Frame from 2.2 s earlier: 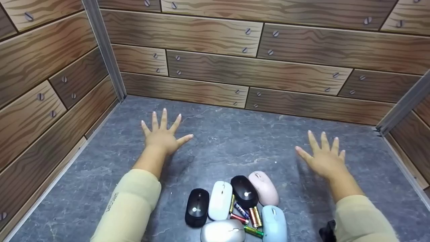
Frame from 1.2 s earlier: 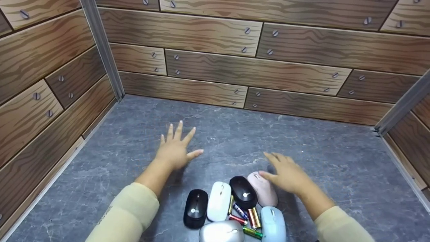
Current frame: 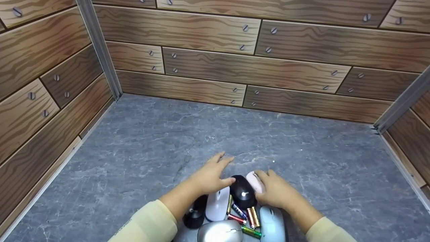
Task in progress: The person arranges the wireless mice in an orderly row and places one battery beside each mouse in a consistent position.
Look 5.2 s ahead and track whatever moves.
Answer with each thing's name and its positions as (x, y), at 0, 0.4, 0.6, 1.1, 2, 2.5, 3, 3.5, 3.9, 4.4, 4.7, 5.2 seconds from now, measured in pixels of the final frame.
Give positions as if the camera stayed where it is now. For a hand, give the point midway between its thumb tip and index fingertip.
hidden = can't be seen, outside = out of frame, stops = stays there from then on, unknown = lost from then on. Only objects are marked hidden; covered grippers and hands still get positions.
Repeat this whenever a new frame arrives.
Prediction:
pale pink wireless mouse: (260, 187) (260, 183) (262, 176) (273, 153) (284, 154) stops
rounded black wireless mouse: (243, 192) (243, 192) (243, 192) (243, 192) (243, 192) (243, 192) (243, 192) (243, 192) (240, 191) (239, 190) (239, 190) (243, 181)
left hand: (240, 169) (242, 166) (242, 161) (244, 146) (243, 138) unknown
right hand: (260, 185) (262, 180) (264, 173) (275, 149) (288, 151) (288, 147) (275, 144) (253, 162) (242, 181) (238, 187) (238, 187) (244, 175)

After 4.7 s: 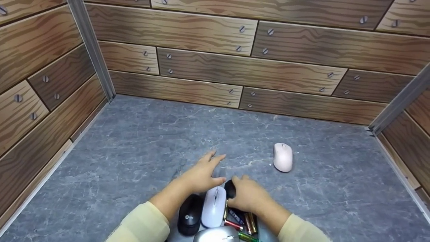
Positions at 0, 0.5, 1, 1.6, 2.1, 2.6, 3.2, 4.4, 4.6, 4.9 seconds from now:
rounded black wireless mouse: (236, 194) (239, 185) (247, 164) (249, 152) stops
left hand: (232, 168) (233, 165) (236, 159) (234, 150) (232, 148) unknown
right hand: (234, 191) (241, 178) (250, 158) (253, 147) (252, 149) (250, 148) (254, 142) (254, 151) (252, 156) (249, 163)

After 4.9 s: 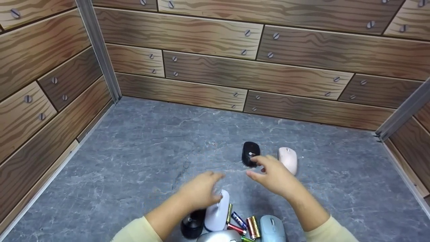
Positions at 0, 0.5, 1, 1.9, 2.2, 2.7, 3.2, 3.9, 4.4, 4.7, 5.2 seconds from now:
white wireless mouse: (217, 210) (220, 209) (225, 202) (230, 197) (227, 182) (220, 156) (217, 142) (213, 141) (215, 140) (209, 147) (209, 147)
left hand: (229, 186) (229, 204) (234, 206) (238, 200) (235, 185) (230, 155) (226, 142) (219, 144) (216, 143) (216, 144) (211, 139)
right hand: (253, 167) (251, 169) (249, 170) (253, 169) (253, 165) (252, 151) (254, 146) (258, 147) (261, 148) (262, 147) (267, 147)

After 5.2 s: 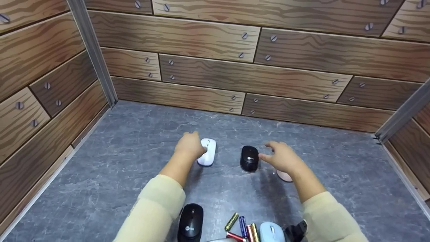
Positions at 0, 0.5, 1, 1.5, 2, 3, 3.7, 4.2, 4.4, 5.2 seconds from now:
slim black wireless mouse: (190, 224) (190, 224) (190, 224) (192, 232) (193, 231) (203, 194) (205, 186) (205, 187) (204, 188) (201, 187)
left hand: (208, 144) (216, 157) (217, 182) (207, 214) (205, 219) (213, 186) (215, 178) (215, 176) (215, 178) (233, 238)
right hand: (266, 152) (268, 164) (268, 176) (270, 185) (268, 188) (262, 175) (255, 171) (256, 172) (257, 173) (258, 193)

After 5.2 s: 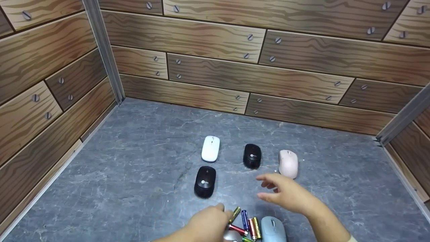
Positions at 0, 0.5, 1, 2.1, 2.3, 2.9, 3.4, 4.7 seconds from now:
silver wireless mouse: (230, 237) (231, 238) (237, 235) (254, 189) (255, 192) (256, 195) (253, 191) (253, 191)
left hand: (235, 230) (234, 234) (238, 230) (262, 181) (262, 181) (262, 181) (259, 170) (246, 202)
right hand: (261, 188) (261, 194) (266, 187) (268, 169) (268, 170) (270, 171) (270, 169) (271, 211)

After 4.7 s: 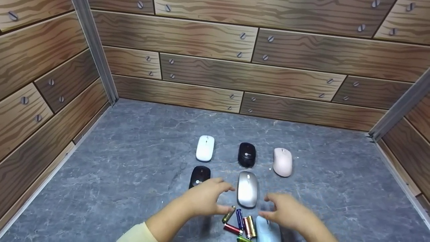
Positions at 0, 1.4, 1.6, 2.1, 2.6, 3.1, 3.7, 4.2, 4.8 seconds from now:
light blue wireless mouse: (269, 230) (271, 222) (271, 222) (271, 221) (286, 204) (293, 196) (293, 198) (294, 199) (295, 205)
left hand: (240, 201) (240, 204) (239, 203) (238, 201) (248, 186) (267, 182) (269, 186) (262, 185) (245, 186)
right hand: (265, 209) (277, 225) (276, 223) (273, 219) (285, 194) (292, 187) (291, 189) (289, 186) (271, 195)

